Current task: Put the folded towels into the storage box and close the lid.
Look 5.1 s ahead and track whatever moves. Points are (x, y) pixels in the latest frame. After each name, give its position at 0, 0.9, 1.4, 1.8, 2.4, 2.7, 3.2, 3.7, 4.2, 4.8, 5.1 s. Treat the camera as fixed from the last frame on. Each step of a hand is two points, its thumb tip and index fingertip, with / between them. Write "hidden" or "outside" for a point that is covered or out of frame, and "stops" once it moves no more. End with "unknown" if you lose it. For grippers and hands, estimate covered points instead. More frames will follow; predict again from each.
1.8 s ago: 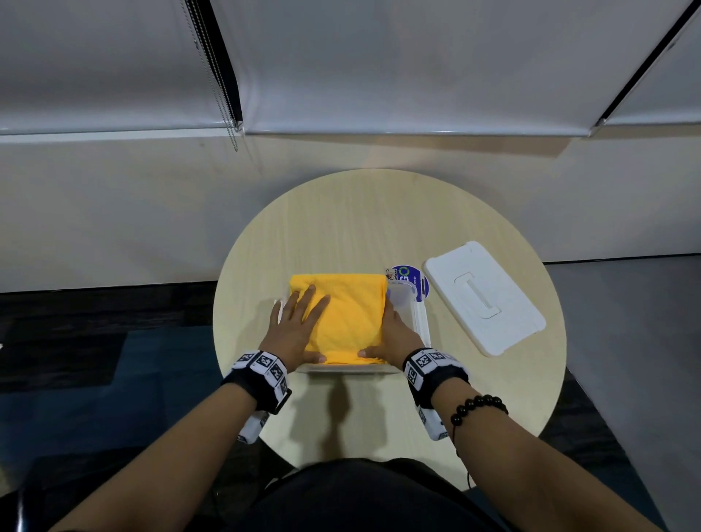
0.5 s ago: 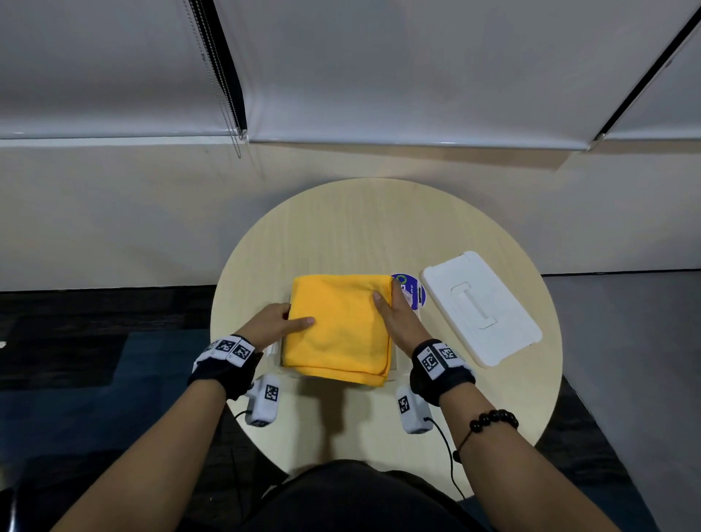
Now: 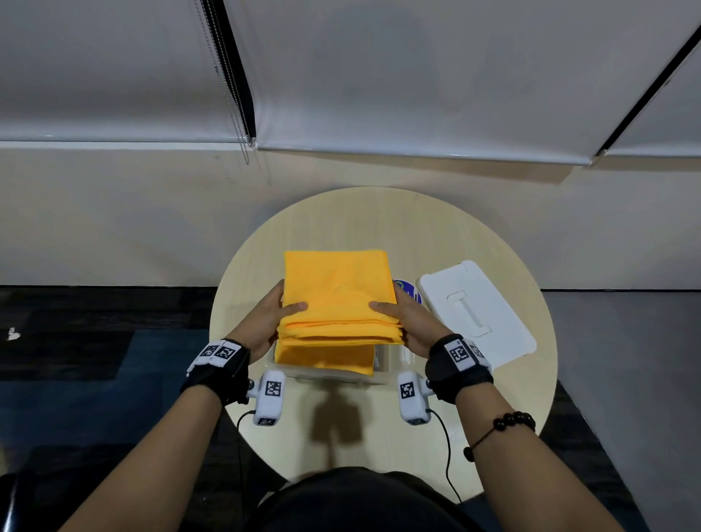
yellow towel: (338, 296) (333, 308) (325, 314) (335, 297) (385, 324) (398, 330) (389, 333) (382, 336) (389, 338) (390, 340) (389, 322)
yellow towel: (325, 358) (325, 358) (325, 358) (325, 358) (325, 333) (330, 326) (314, 317) (325, 317) stops
left hand: (307, 303)/(308, 282) (294, 295)/(294, 299) (293, 297)/(292, 267) (302, 304)/(306, 282) (342, 302)/(339, 277) (340, 351)/(329, 307) (370, 360)/(364, 315) (345, 315)/(345, 305) (375, 315)/(387, 327) (368, 354)/(374, 361) (376, 348)/(387, 342)
right hand: (369, 301)/(370, 282) (378, 296)/(370, 305) (364, 295)/(380, 286) (364, 310)/(371, 292) (384, 327)/(391, 303) (399, 332)/(412, 313) (390, 336)/(411, 309) (383, 337)/(393, 302) (378, 330)/(375, 321) (385, 329)/(398, 341) (395, 337)/(394, 327)

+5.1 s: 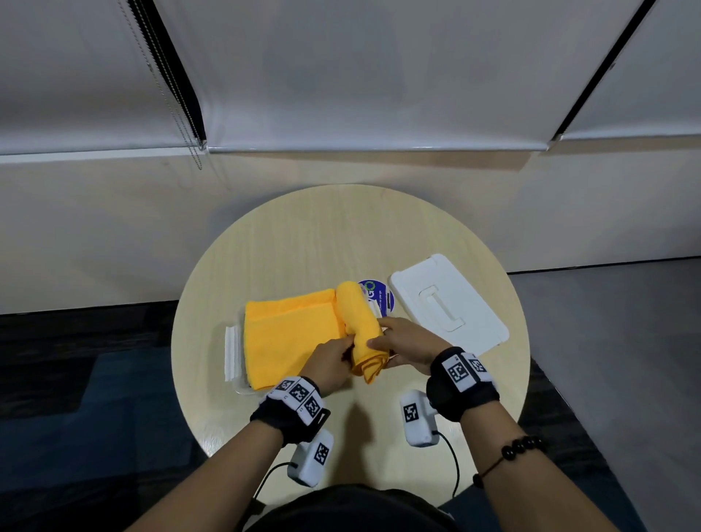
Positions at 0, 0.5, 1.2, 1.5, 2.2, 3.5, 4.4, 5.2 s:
yellow towel: (360, 328) (352, 317) (354, 319) (355, 320) (352, 335) (351, 323) (352, 345) (343, 312)
yellow towel: (290, 336) (290, 336) (290, 336) (290, 336) (290, 336) (283, 344) (268, 336) (268, 336)
left hand: (348, 357)/(359, 349) (345, 349)/(341, 325) (357, 357)/(345, 350) (362, 376)/(350, 366) (349, 322)/(335, 312) (271, 382)/(268, 312) (370, 316)/(361, 287) (429, 296)/(411, 269)
right hand: (366, 344)/(366, 333) (356, 356)/(364, 323) (366, 348)/(372, 341) (376, 338)/(376, 344) (356, 361)/(364, 358) (304, 381)/(303, 315) (409, 316)/(402, 308) (474, 350)/(484, 330)

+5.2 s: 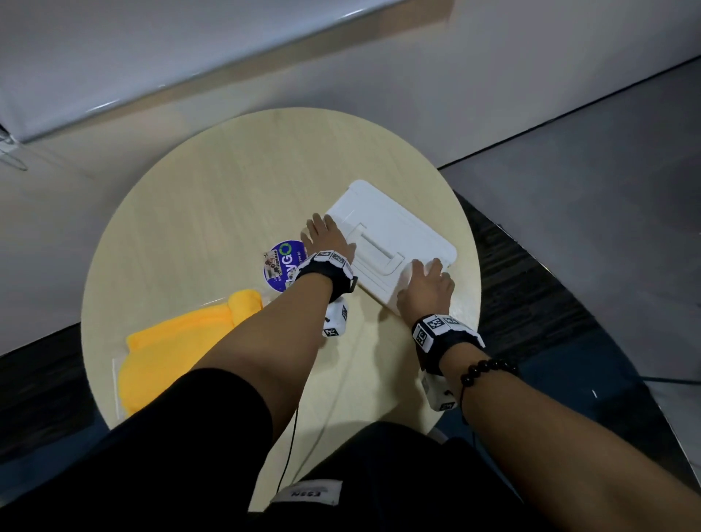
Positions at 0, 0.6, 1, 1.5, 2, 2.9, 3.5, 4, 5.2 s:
clear plastic storage box: (192, 364) (192, 364) (192, 364) (192, 364) (192, 364) (226, 396) (228, 393) (234, 386) (246, 378)
white lid with handle: (386, 243) (376, 246) (276, 265) (185, 370) (190, 365) (200, 350) (204, 347) (211, 341) (224, 330)
left hand: (350, 244)/(323, 216) (322, 219)/(296, 216) (200, 264)/(171, 259) (113, 384)/(89, 398) (136, 377)/(115, 387) (146, 364)/(124, 379) (150, 363)/(131, 379) (159, 356)/(141, 373) (182, 372)/(154, 351)
right hand: (411, 293)/(420, 265) (406, 270)/(430, 258) (319, 275)/(342, 252) (236, 353)/(250, 316) (227, 353)/(248, 312) (245, 325)/(288, 301) (251, 318)/(279, 298) (259, 310)/(284, 291) (270, 318)/(274, 298)

